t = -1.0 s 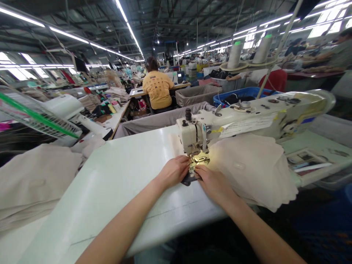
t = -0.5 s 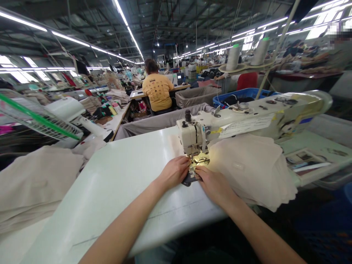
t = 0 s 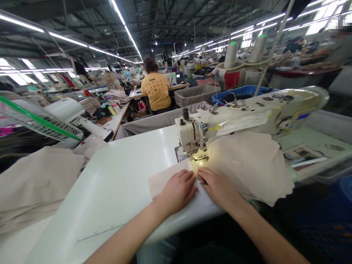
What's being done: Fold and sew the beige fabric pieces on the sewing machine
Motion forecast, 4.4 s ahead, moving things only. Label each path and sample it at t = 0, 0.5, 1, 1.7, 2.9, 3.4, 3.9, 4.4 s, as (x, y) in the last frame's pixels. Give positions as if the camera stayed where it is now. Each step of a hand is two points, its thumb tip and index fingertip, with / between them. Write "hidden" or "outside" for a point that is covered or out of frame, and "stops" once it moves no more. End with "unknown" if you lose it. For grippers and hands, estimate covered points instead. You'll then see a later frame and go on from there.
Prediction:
folded beige fabric piece: (172, 178) (172, 177) (170, 162) (169, 163) (178, 182) stops
small dark thread snips: hidden hidden hidden hidden (208, 178) (202, 174) stops
left hand: (196, 186)/(197, 181) (196, 185)/(199, 180) (190, 166)/(192, 165) (189, 167)/(193, 161) (162, 176)/(159, 176) (164, 178)/(158, 178) (171, 182)/(159, 179) (172, 184)/(159, 180)
right hand: (202, 180)/(196, 176) (203, 180)/(197, 179) (198, 169)/(193, 169) (197, 182)/(191, 176) (203, 178)/(198, 174) (197, 184)/(196, 164) (196, 187)/(195, 165) (197, 189)/(194, 165)

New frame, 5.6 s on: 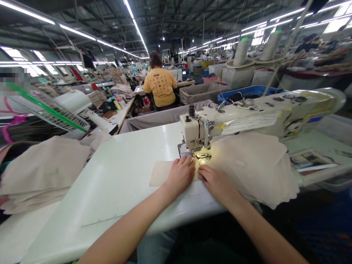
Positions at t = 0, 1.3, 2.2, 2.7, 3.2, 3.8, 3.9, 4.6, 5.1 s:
folded beige fabric piece: (173, 172) (175, 168) (172, 153) (172, 153) (173, 154) (189, 196) (192, 197) (198, 193) (198, 190)
left hand: (193, 169)/(195, 164) (197, 180)/(199, 177) (193, 161)/(193, 162) (191, 163)/(194, 157) (190, 163)/(192, 155) (191, 168)/(192, 169) (192, 169)/(194, 169) (195, 168)/(195, 169) (195, 174)/(196, 173)
right hand: (203, 176)/(198, 176) (207, 180)/(199, 177) (202, 168)/(196, 168) (203, 175)/(196, 170) (202, 174)/(195, 170) (200, 175)/(196, 172) (200, 176)/(196, 173) (205, 177)/(198, 175) (206, 179)/(197, 174)

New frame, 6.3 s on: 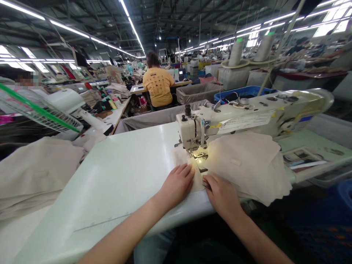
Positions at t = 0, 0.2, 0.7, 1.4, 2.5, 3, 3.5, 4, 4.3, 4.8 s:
folded beige fabric piece: (189, 167) (189, 165) (187, 166) (156, 118) hidden hidden hidden hidden hidden hidden
beige fabric piece: (245, 163) (245, 163) (245, 163) (243, 161) (178, 191) (178, 183) (180, 187) stops
left hand: (193, 181)/(196, 173) (195, 186)/(197, 173) (193, 191)/(192, 173) (177, 168)/(180, 160) (157, 199)/(166, 199) (161, 183)/(156, 194) (158, 197)/(163, 187) (158, 195)/(163, 192) (157, 194)/(163, 191) (158, 192)/(164, 191)
right hand: (208, 184)/(202, 180) (208, 184)/(202, 180) (209, 184)/(202, 180) (224, 179)/(220, 175) (210, 220)/(194, 206) (198, 187)/(199, 186) (201, 186)/(199, 187) (201, 186)/(201, 187) (200, 185)/(200, 187) (200, 185)/(201, 184)

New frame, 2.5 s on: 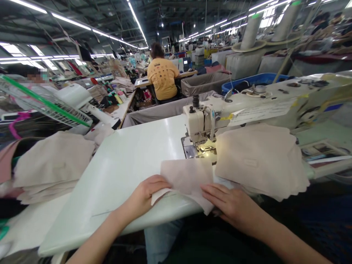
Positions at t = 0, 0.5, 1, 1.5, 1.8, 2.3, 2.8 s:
beige fabric piece: (186, 183) (185, 176) (187, 180) (189, 181) (189, 181) (189, 180) (187, 179)
left hand: (166, 191)/(174, 191) (168, 176)/(164, 186) (166, 189)/(171, 180) (166, 187)/(171, 184) (165, 186)/(171, 183) (165, 184)/(171, 183) (167, 181)/(171, 181)
right hand: (218, 212)/(202, 198) (206, 180)/(207, 179) (209, 179)/(207, 180) (208, 179)/(208, 180) (208, 179)/(208, 180) (207, 178)/(208, 177) (210, 174)/(208, 177)

